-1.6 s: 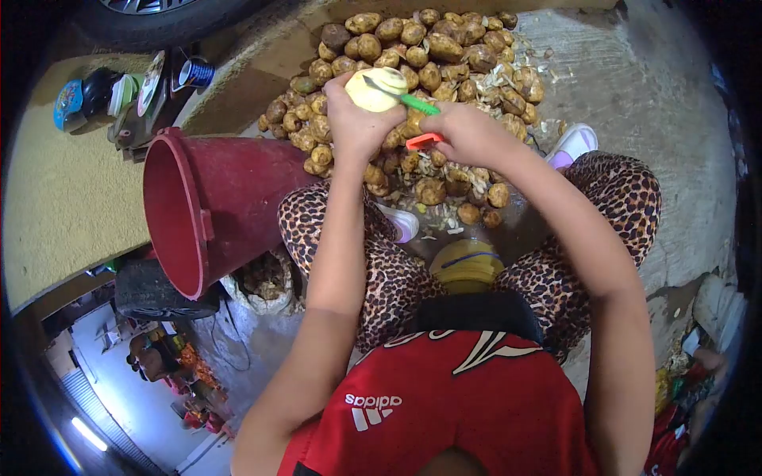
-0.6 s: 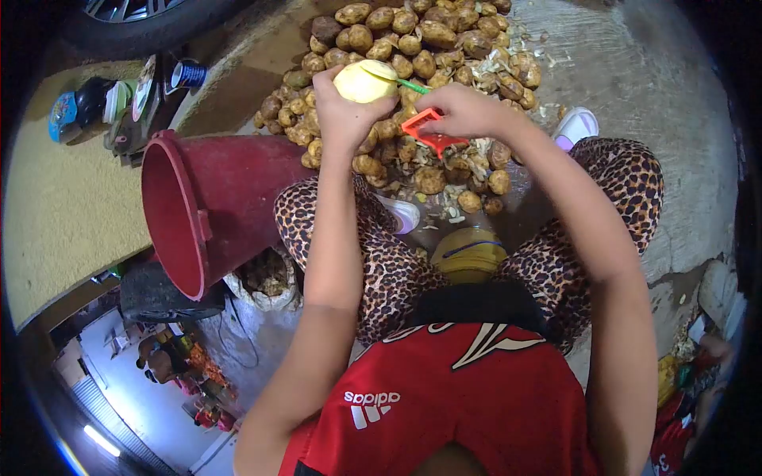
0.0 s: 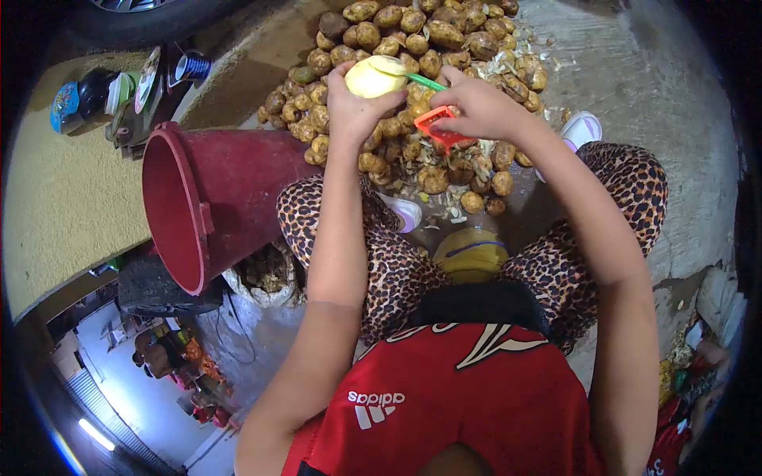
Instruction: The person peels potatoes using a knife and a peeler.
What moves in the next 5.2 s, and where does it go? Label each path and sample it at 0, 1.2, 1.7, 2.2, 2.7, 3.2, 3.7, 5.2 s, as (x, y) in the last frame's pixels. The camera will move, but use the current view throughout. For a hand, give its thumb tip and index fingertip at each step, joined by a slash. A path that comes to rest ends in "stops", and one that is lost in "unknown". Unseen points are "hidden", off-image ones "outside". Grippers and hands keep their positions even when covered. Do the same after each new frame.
large partly peeled potato: (375, 77) (387, 82) (419, 93) (422, 107) (425, 99) (436, 104) (418, 99) (391, 69)
orange plastic peeler: (444, 127) (478, 61) (446, 39) (455, 47) (468, 29) (463, 24) (477, 18) (460, 41)
green-handled knife: (419, 80) (505, 44) (476, 27) (481, 27) (501, 17) (497, 9) (518, 5) (486, 55)
left hand: (402, 92)/(354, 66) (369, 85)/(388, 59) (434, 116)/(431, 66) (426, 141)/(424, 75) (419, 123)/(430, 73) (444, 139)/(443, 77) (445, 127)/(410, 68) (405, 85)/(364, 44)
right hand: (438, 119)/(443, 109) (477, 37)/(468, 34) (442, 17)/(433, 13) (456, 13)/(447, 12) (465, 7)/(465, 2) (462, 3)/outside (475, 1)/outside (460, 18)/(448, 23)

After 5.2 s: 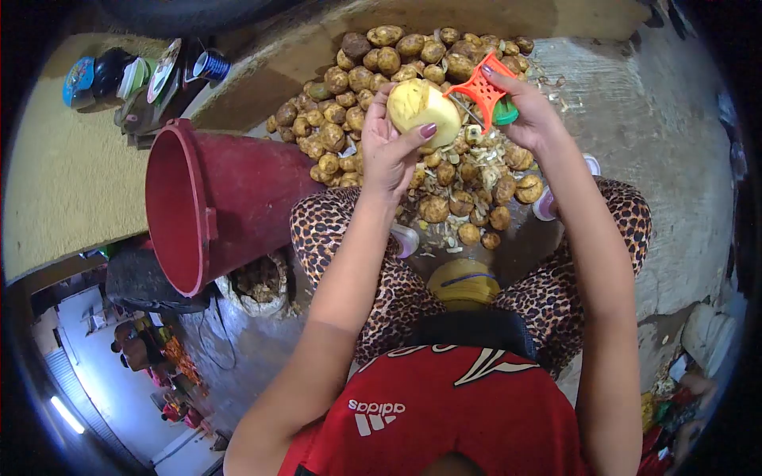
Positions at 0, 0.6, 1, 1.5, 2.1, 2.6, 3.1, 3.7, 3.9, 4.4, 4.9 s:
large partly peeled potato: (423, 113) (432, 130) (441, 135) (438, 145) (417, 135) (420, 134) (429, 134) (412, 132) (423, 140) (415, 135) (432, 154)
orange plastic peeler: (483, 90) (468, 96) (499, 74) (467, 107) (496, 80) (448, 106) (454, 102) (433, 108) (448, 97) (487, 69) (450, 141)
green-handled knife: (505, 107) (493, 81) (522, 94) (495, 75) (530, 71) (491, 73) (496, 70) (473, 75) (488, 68) (522, 73) (478, 86)
left hand: (434, 131)/(400, 84) (396, 108)/(427, 98) (431, 145)/(430, 105) (435, 161)/(441, 108) (396, 130)/(431, 102) (394, 108)/(425, 102) (402, 104)/(433, 99) (376, 110)/(402, 99) (386, 112)/(420, 104) (376, 118)/(403, 106) (407, 134)/(438, 133)
right hand: (488, 69)/(475, 71) (470, 74)/(461, 68) (504, 52)/(494, 48) (469, 81)/(465, 71) (501, 59)/(500, 55) (448, 92)/(453, 81) (458, 77)/(462, 67) (434, 85)/(439, 74) (452, 76)/(456, 65) (496, 50)/(494, 46) (447, 122)/(445, 107)

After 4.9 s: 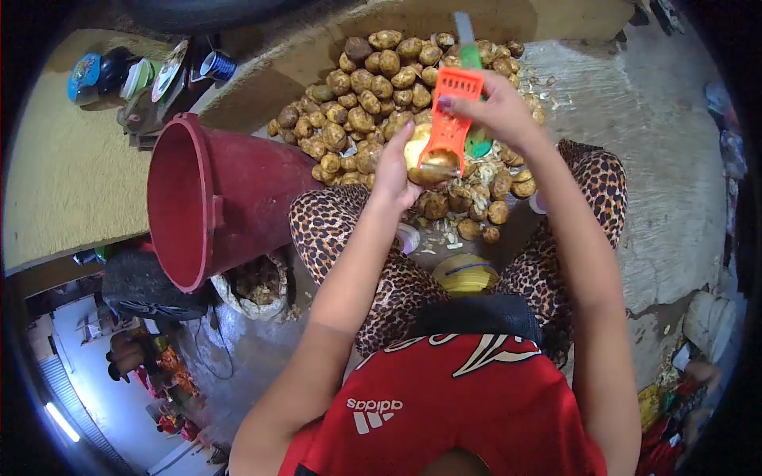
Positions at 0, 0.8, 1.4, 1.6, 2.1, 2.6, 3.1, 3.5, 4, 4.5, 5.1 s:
large partly peeled potato: (429, 155) (429, 193) (475, 238) (549, 241) (549, 241) (549, 241) (552, 237) (563, 213) (580, 168) (599, 95) (396, 188)
orange plastic peeler: (449, 123) (455, 195) (470, 128) (550, 99) (674, 181) (593, 277) (571, 240) (567, 238) (583, 247) (634, 130) (581, 277)
green-handled knife: (472, 74) (477, 147) (507, 127) (577, 115) (689, 195) (614, 286) (585, 241) (580, 245) (610, 201) (653, 101) (588, 285)
left hand: (408, 121)/(437, 122) (424, 191)/(441, 187) (389, 170)/(429, 163) (387, 156)/(404, 155) (500, 237)/(505, 225) (434, 212)/(429, 198) (443, 225)/(441, 206) (460, 230)/(456, 207) (462, 204)/(456, 189) (593, 59)/(599, 76) (401, 162)/(424, 168)
right hand: (446, 105)/(443, 94) (452, 179)/(452, 158) (481, 113)/(484, 106) (566, 89)/(565, 80) (688, 165)/(689, 162) (602, 269)/(602, 270) (560, 234)/(581, 234) (554, 237)/(574, 242) (576, 233)/(567, 232) (619, 117)/(628, 99) (570, 273)/(585, 278)

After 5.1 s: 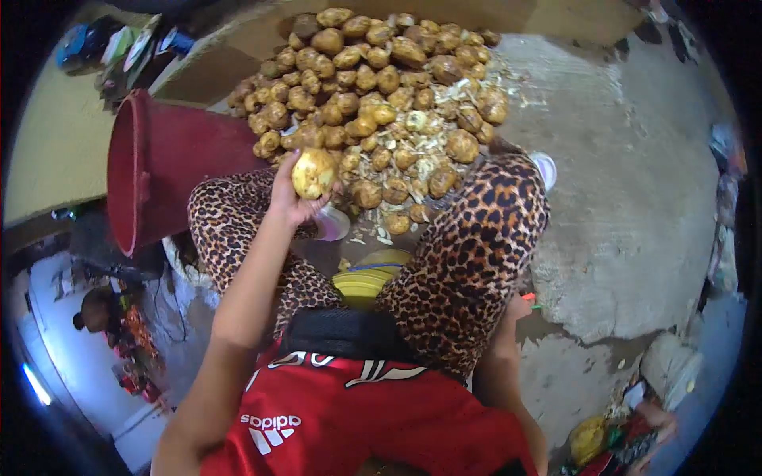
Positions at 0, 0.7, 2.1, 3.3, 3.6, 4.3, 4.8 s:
large partly peeled potato: (314, 174) (328, 180) (334, 105) (336, 107) (336, 112) (344, 92) (351, 93)
orange plastic peeler: (527, 297) (568, 259) (325, 49) (319, 54) outside (349, 34) (348, 38)
green-handled knife: (535, 307) hidden (343, 31) (344, 19) outside (372, 19) (374, 23)
left hand: (298, 150)/(327, 157) (292, 165)/(328, 160) (262, 72)/(304, 73) (271, 68)/(313, 70) (273, 71)/(312, 78) (269, 104)/(301, 60) (295, 126)/(308, 59)
right hand: (515, 290)/(532, 299) (555, 249)/(568, 256) (318, 32)/(329, 19) (311, 36)/(324, 26) outside (348, 12)/(351, 7) (347, 11)/(350, 8)

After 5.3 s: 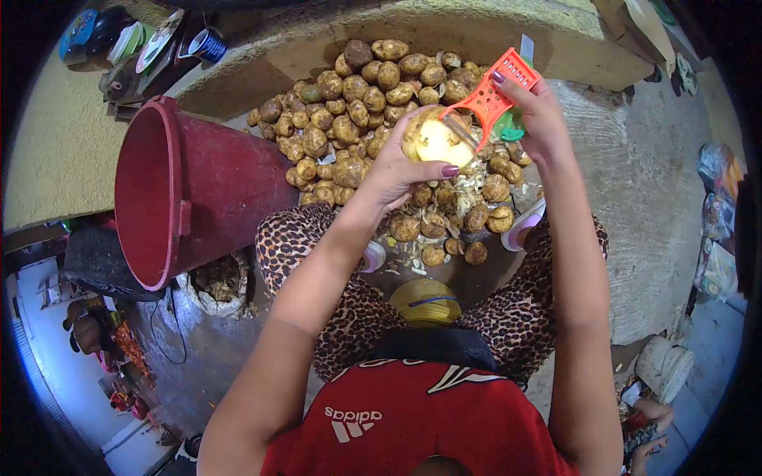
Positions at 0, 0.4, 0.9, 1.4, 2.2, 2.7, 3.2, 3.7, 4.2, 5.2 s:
large partly peeled potato: (438, 140) (439, 144) (439, 152) (448, 160) (440, 162) (439, 156) (442, 161) (438, 156) (423, 136) (420, 150)
orange plastic peeler: (489, 99) (488, 110) (538, 87) (479, 126) (523, 92) (529, 89) (507, 100) (527, 89) (500, 105) (507, 92)
green-handled knife: (517, 95) (524, 81) (576, 75) (513, 88) (557, 87) (573, 76) (549, 80) (542, 112) (521, 119) (554, 73)
left hand: (454, 170)/(438, 111) (454, 175)/(447, 119) (439, 171)/(438, 126) (454, 185)/(452, 128) (433, 186)/(443, 133) (428, 164)/(442, 128) (446, 188)/(448, 132) (438, 184)/(435, 120) (398, 120)/(426, 118) (396, 123)/(426, 127)
right hand: (498, 78)/(497, 68) (497, 88)/(500, 70) (545, 71)/(551, 64) (483, 106)/(487, 83) (534, 74)/(534, 69) (539, 73)/(541, 67) (519, 82)/(523, 69) (546, 77)/(536, 74) (522, 81)/(506, 77) (511, 83)/(522, 77)

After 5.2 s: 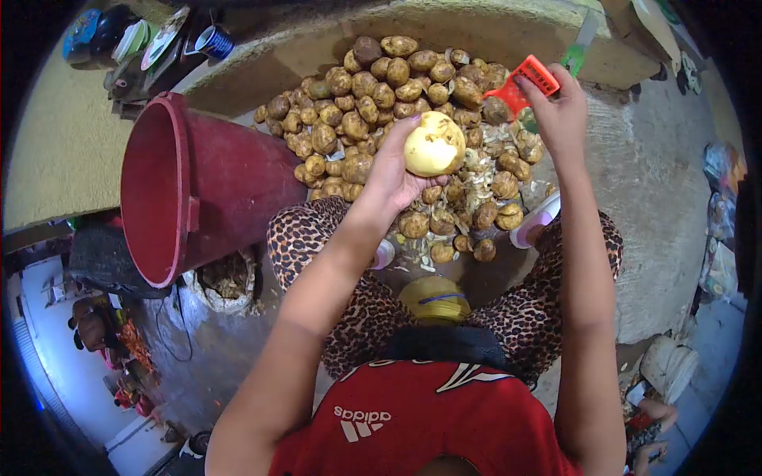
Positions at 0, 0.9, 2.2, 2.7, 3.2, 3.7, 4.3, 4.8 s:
large partly peeled potato: (435, 145) (441, 157) (433, 151) (441, 154) (445, 158) (451, 151) (456, 165) (455, 160)
orange plastic peeler: (520, 89) (528, 91) (547, 80) (539, 82) (494, 122) (527, 96) (550, 76) (550, 79)
green-handled knife: (567, 71) (568, 77) (587, 75) (584, 69) (533, 75) (567, 81) (598, 68) (598, 75)
left hand: (411, 118)/(440, 123) (425, 124)/(454, 138) (410, 120)/(437, 127) (426, 126)/(438, 126) (432, 127)/(446, 128) (448, 141)/(448, 126) (461, 195)/(458, 141) (461, 191)/(458, 131)
right hand: (525, 80)/(535, 74) (544, 75)/(544, 66) (544, 73)/(551, 62) (545, 66)/(552, 60) (500, 104)/(505, 87) (540, 78)/(540, 76) (557, 70)/(564, 60) (556, 70)/(563, 61)

